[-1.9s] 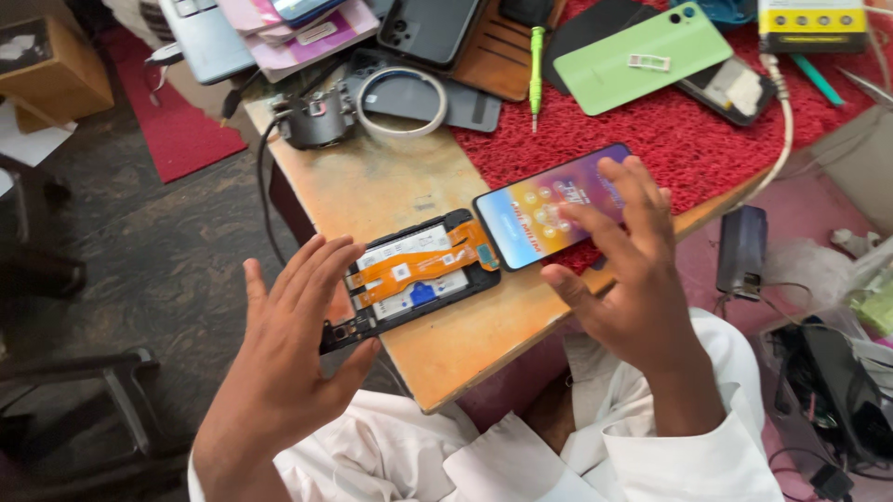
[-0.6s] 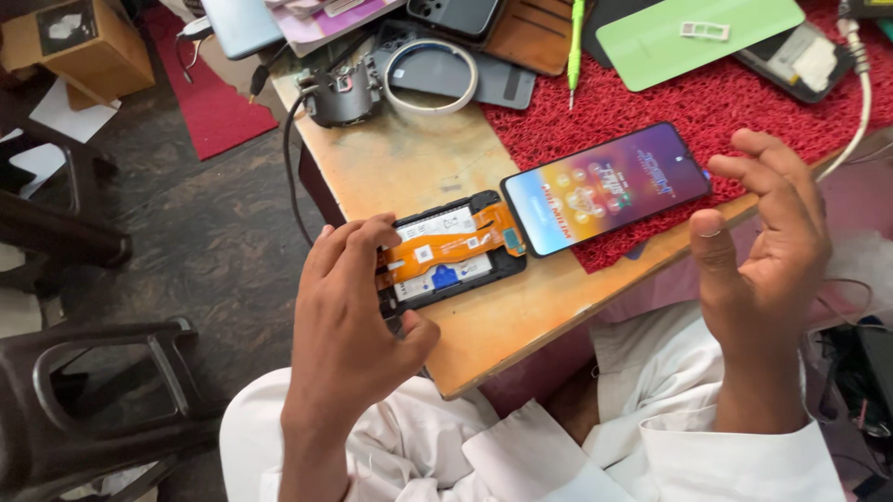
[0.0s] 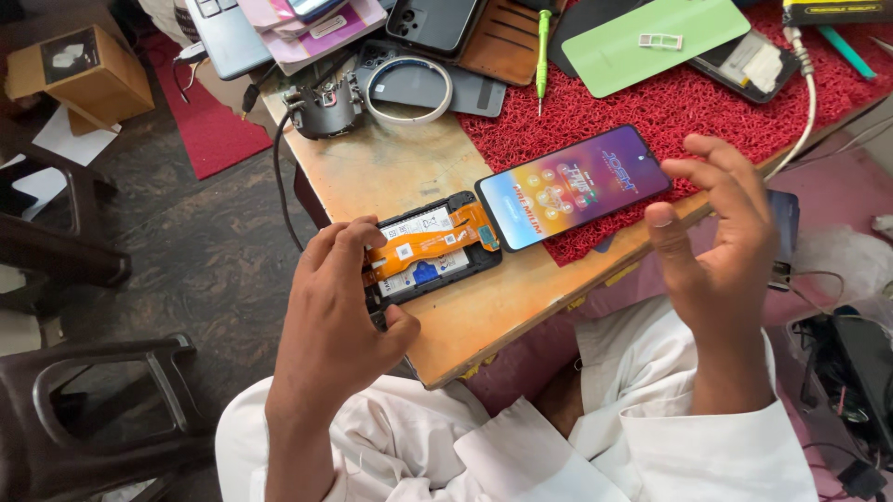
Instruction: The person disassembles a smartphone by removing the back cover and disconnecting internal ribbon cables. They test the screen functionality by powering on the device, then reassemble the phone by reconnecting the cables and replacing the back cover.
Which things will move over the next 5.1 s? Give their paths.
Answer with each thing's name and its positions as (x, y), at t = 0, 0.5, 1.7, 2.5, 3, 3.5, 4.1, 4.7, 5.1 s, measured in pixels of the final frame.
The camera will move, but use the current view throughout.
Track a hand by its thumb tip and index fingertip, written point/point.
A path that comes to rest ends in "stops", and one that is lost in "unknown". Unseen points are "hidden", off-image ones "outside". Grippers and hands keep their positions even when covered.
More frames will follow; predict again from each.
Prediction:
left hand: (385, 310)/(377, 249) (390, 310)/(375, 223) (386, 312)/(371, 271) (390, 311)/(370, 284) (390, 312)/(370, 285) (391, 313)/(371, 294) (390, 311)/(368, 290) (392, 313)/(374, 290) (393, 312)/(379, 286)
right hand: (643, 209)/(670, 169) (621, 220)/(648, 187) (541, 257)/(565, 198) (611, 216)/(640, 182) (555, 263)/(583, 199) (565, 259)/(595, 194) (561, 259)/(588, 198) (568, 234)/(601, 185) (519, 279)/(540, 218)

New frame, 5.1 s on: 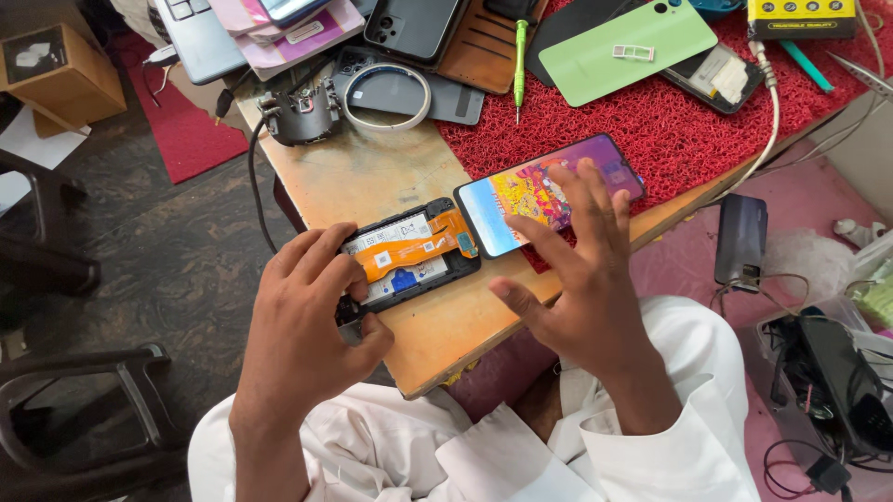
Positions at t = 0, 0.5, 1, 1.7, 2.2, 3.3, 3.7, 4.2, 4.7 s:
left hand: (366, 320)/(351, 294) (364, 320)/(349, 296) (365, 319)/(350, 296) (365, 320)/(351, 296) (366, 322)/(352, 299) (366, 320)/(352, 297) (366, 319)/(353, 299) (369, 322)/(347, 310) (368, 321)/(344, 312)
right hand: (492, 286)/(513, 225) (586, 215)/(616, 180) (585, 215)/(620, 180) (499, 239)/(535, 176) (483, 249)/(516, 175) (525, 247)/(556, 184) (659, 188)/(679, 177) (652, 192)/(671, 176) (650, 193)/(670, 179)

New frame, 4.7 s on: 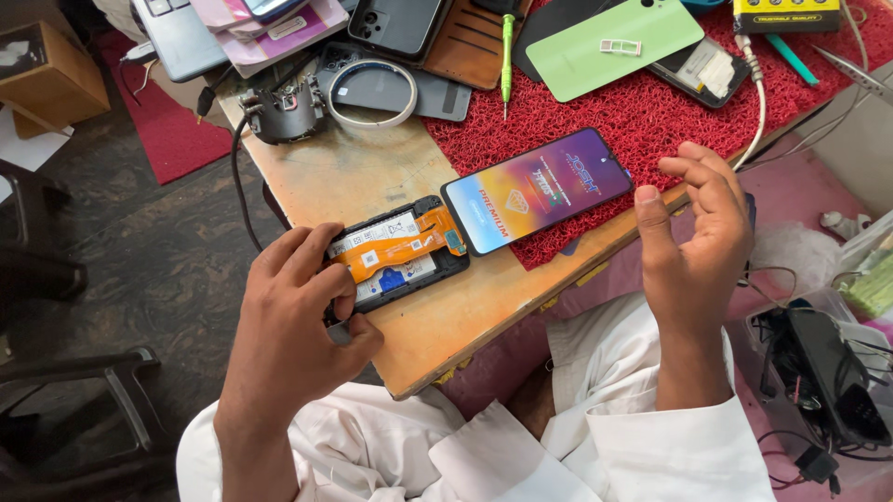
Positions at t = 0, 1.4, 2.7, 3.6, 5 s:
opened black smartphone body: (384, 258) (385, 257) (391, 255) (387, 254) (327, 287)
left hand: (355, 321)/(330, 312) (359, 321)/(329, 319) (358, 321)/(329, 320) (364, 322)/(334, 315) (319, 354)/(248, 232)
right hand: (638, 190)/(658, 176) (559, 225)/(579, 201) (628, 194)/(645, 183) (624, 193)/(634, 187) (356, 282)/(350, 261)

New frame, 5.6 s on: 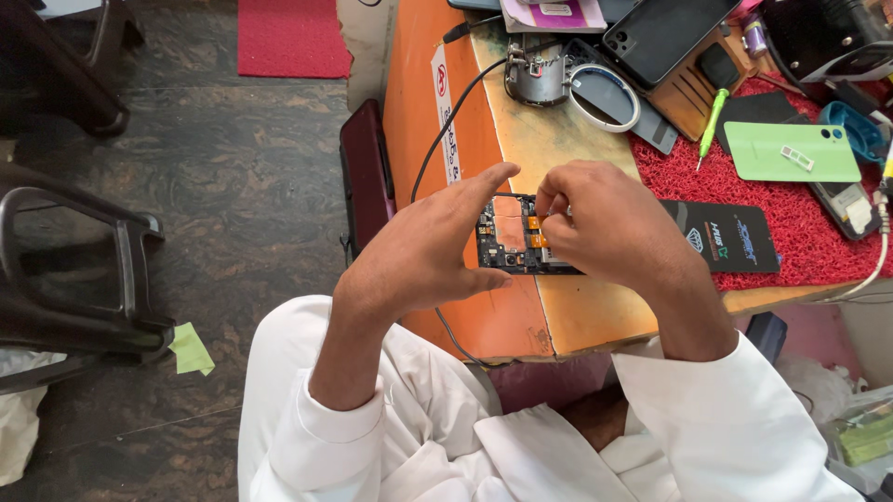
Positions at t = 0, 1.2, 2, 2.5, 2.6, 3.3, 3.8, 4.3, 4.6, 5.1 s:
opened black smartphone body: (551, 234) (562, 241) (561, 232) (560, 233) (561, 235) (580, 232) (584, 234) (574, 235) (578, 234) (583, 231)
replacement screen with teal backing and orange ribbon cable: (705, 237) (705, 237) (705, 237) (705, 237) (705, 237) (719, 239) (743, 237) (874, 173) outside (859, 243)
left hand: (505, 290)/(511, 161) (509, 290)/(519, 164) (511, 287)/(518, 141) (512, 289)/(518, 144) (511, 288)/(517, 146) (516, 286)/(522, 142) (514, 283)/(525, 151) (515, 285)/(525, 149) (517, 284)/(528, 151) (521, 278)/(527, 156)
right hand: (556, 214)/(551, 211) (576, 242)/(517, 239) (575, 240)/(531, 234) (565, 245)/(532, 240) (555, 246)/(535, 243) (652, 264)/(625, 193) (692, 277)/(664, 170) (802, 241)/(853, 100) outside (862, 283)/outside

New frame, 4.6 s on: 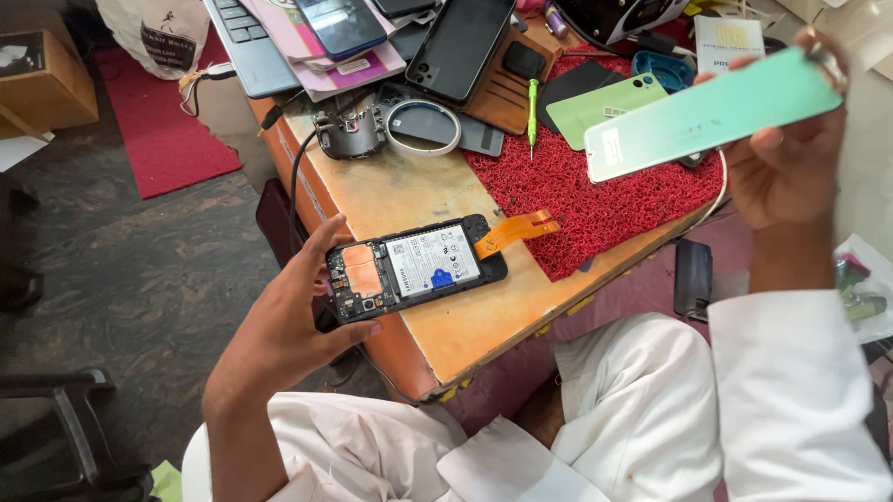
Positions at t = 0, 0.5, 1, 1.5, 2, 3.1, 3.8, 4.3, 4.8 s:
opened black smartphone body: (416, 268) (419, 264) (417, 267) (414, 272) (413, 269) (419, 259) (446, 187) (419, 263) (410, 227)
replacement screen with teal backing and orange ribbon cable: (712, 116) (668, 186) (655, 194) (632, 181) stops
light green phone back cover with grey inside: (603, 109) (603, 109) (603, 109) (603, 109) (593, 99) (578, 118) stops
left hand: (374, 335)/(338, 210) (377, 328)/(338, 215) (373, 332)/(342, 220) (376, 335)/(342, 222) (374, 337)/(342, 220) (386, 320)/(329, 202) (455, 296)/(366, 185) (385, 267)/(393, 225) (344, 208)/(413, 178)
right hand: (752, 136)/(798, 53) (704, 213)/(736, 143) (725, 203)/(717, 149) (652, 163)/(671, 135) (632, 113)/(601, 89) (469, 304)/(420, 218) (511, 184)/(437, 194) (421, 290)/(425, 230) (509, 248)/(471, 212)

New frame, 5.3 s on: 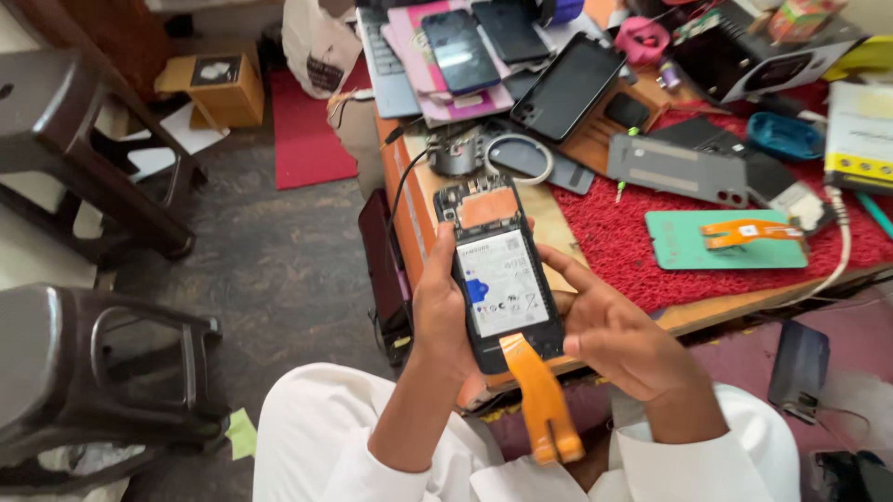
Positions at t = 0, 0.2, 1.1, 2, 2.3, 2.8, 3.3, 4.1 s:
opened black smartphone body: (498, 275) (494, 268) (505, 295) (537, 305) (528, 302) (519, 301) (521, 315) (477, 309)
left hand: (447, 228)/(516, 222) (438, 233)/(486, 219) (495, 273)/(489, 238) (526, 325)/(507, 264) (517, 310)/(506, 258) (507, 298)/(500, 258) (530, 287)/(525, 275) (463, 258)/(440, 192)
right hand: (557, 341)/(531, 254) (530, 354)/(529, 250) (536, 297)/(512, 285) (558, 315)/(540, 307) (552, 309)/(533, 301) (536, 322)/(523, 291) (555, 295)/(529, 287) (487, 343)/(478, 276)

